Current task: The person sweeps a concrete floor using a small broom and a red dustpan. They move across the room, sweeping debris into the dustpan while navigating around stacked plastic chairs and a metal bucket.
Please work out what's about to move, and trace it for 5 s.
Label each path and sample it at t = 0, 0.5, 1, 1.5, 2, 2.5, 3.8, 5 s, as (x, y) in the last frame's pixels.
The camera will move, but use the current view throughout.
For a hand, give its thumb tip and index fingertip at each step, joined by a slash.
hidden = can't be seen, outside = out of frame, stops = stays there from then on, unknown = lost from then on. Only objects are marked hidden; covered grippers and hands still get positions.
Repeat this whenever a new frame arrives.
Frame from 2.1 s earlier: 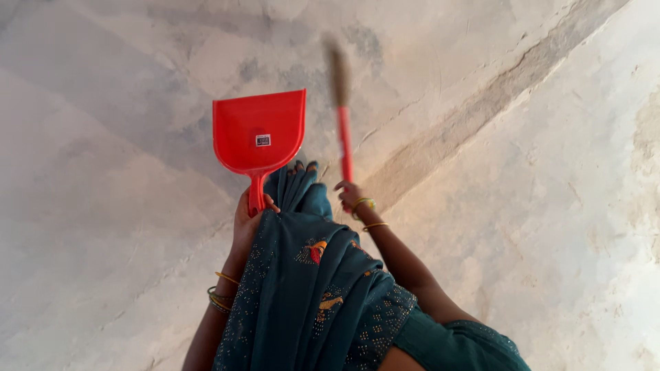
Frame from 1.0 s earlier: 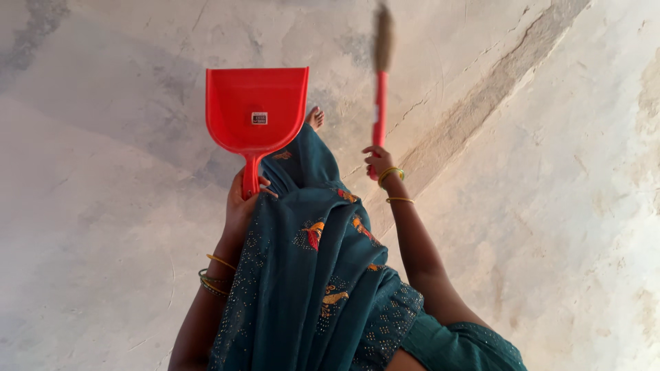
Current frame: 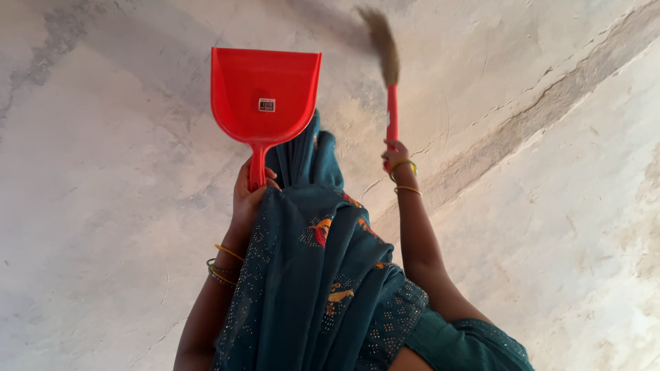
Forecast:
red plastic dustpan: (264, 103) outside outside outside outside outside outside outside
small grass broom with red handle: (392, 95) (312, 62) outside outside outside outside outside outside
left hand: (271, 187)/(264, 157) (241, 90)/(240, 50) (190, 2)/outside outside outside outside outside outside
right hand: (379, 151)/(381, 133) (318, 98)/(310, 88) (337, 78)/(335, 63) (333, 6)/outside outside outside outside outside

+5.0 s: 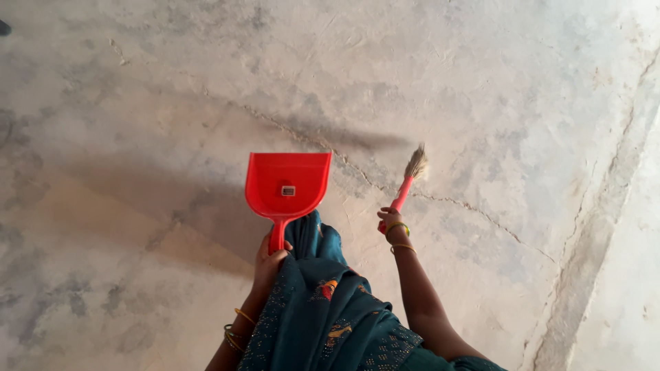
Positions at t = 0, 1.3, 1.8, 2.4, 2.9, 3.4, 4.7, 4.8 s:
red plastic dustpan: (287, 190) (280, 65) (324, 19) outside outside outside outside outside
small grass broom with red handle: (406, 185) (393, 89) (337, 91) (404, 31) (367, 14) (342, 8) outside outside
left hand: (284, 253)/(282, 228) (277, 118)/(276, 102) (318, 72)/(317, 55) (339, 34)/(336, 21) outside outside outside outside
right hand: (373, 207)/(377, 202) (364, 116)/(362, 104) (349, 106)/(337, 103) (396, 65)/(394, 58) (367, 46)/(361, 42) (358, 29)/(347, 27) outside outside

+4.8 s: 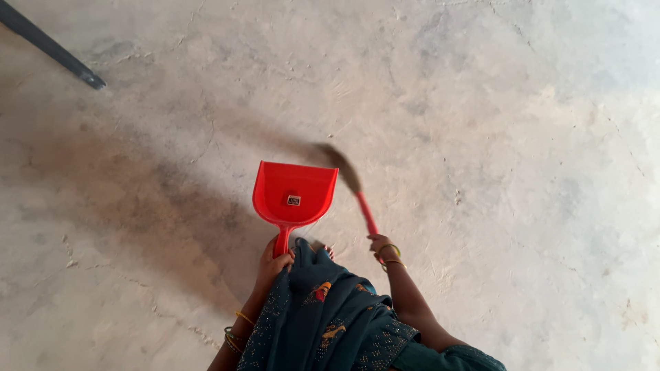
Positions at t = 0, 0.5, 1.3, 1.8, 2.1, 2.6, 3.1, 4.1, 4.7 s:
red plastic dustpan: (293, 199) (293, 175) (278, 100) (265, 90) (261, 71) (263, 27) outside outside outside
small grass broom with red handle: (360, 197) (385, 157) (322, 136) (358, 85) (302, 110) (307, 70) (366, 11) outside outside
left hand: (290, 258)/(287, 232) (295, 232)/(292, 212) (272, 150)/(272, 132) (261, 137)/(261, 121) (259, 117)/(258, 103) (263, 71)/(261, 60) (269, 27)/(264, 17) outside outside
right hand: (368, 244)/(361, 232) (367, 201)/(367, 193) (339, 173)/(333, 165) (340, 129)/(343, 126) (303, 128)/(299, 123) (328, 97)/(320, 95) (343, 40)/(345, 39) (319, 3)/(317, 1) outside

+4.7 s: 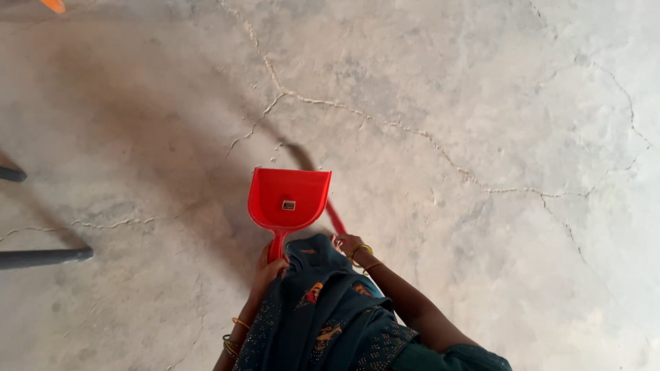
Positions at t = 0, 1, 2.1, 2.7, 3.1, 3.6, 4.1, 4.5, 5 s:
red plastic dustpan: (287, 203) (309, 154) (251, 77) (240, 43) (249, 17) outside outside outside outside
small grass broom with red handle: (330, 209) (401, 136) (333, 87) (278, 81) (284, 52) outside (269, 23) outside outside
left hand: (284, 259)/(281, 236) (313, 208)/(304, 188) (257, 130)/(252, 115) (252, 89)/(244, 77) (260, 61)/(252, 51) (263, 35)/(254, 23) (246, 25)/(238, 17) outside outside
right hand: (333, 238)/(328, 235) (374, 160)/(376, 154) (334, 116)/(329, 115) (287, 92)/(282, 96) (306, 69)/(297, 69) (315, 20)/(313, 21) (270, 30)/(269, 35) (295, 7)/(289, 10) outside

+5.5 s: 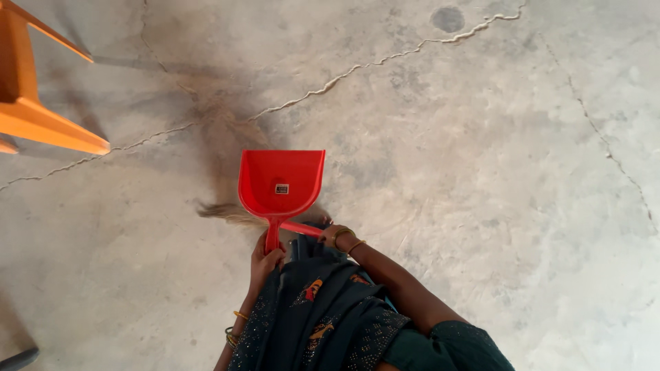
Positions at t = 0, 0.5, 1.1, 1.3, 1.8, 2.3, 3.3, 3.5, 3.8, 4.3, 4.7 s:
red plastic dustpan: (280, 188) (279, 147) (271, 107) (264, 77) (228, 49) (237, 16) outside outside outside outside outside
small grass broom with red handle: (286, 225) (381, 153) (314, 141) (285, 135) (346, 72) (293, 34) outside outside outside outside outside
left hand: (279, 252)/(274, 226) (282, 212)/(275, 188) (274, 169)/(268, 148) (265, 139)/(259, 118) (232, 104)/(227, 90) (238, 69)/(233, 55) outside outside outside outside outside
right hand: (322, 242)/(315, 242) (379, 185)/(375, 182) (318, 159)/(313, 156) (311, 152)/(306, 153) (345, 108)/(343, 105) (312, 81)/(309, 84) (356, 6)/(356, 7) (333, 12)/(331, 10) (305, 5)/(298, 9) outside outside

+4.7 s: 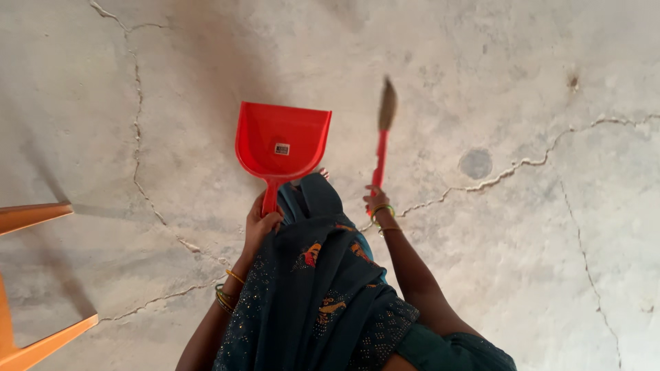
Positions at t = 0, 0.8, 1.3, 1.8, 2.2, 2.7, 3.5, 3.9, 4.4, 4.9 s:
red plastic dustpan: (280, 147) (288, 66) (284, 32) outside outside outside outside outside outside outside
small grass broom with red handle: (383, 142) (330, 103) (386, 41) (244, 39) (292, 16) outside outside outside outside outside
left hand: (277, 216)/(272, 186) (288, 130)/(281, 108) (282, 97)/(277, 76) (256, 36)/(253, 16) (228, 9)/outside outside outside outside outside outside
right hand: (360, 194)/(363, 181) (355, 141)/(347, 138) (368, 82)/(367, 78) (293, 68)/(286, 73) (315, 52)/(309, 54) (295, 9)/(296, 12) outside outside outside outside

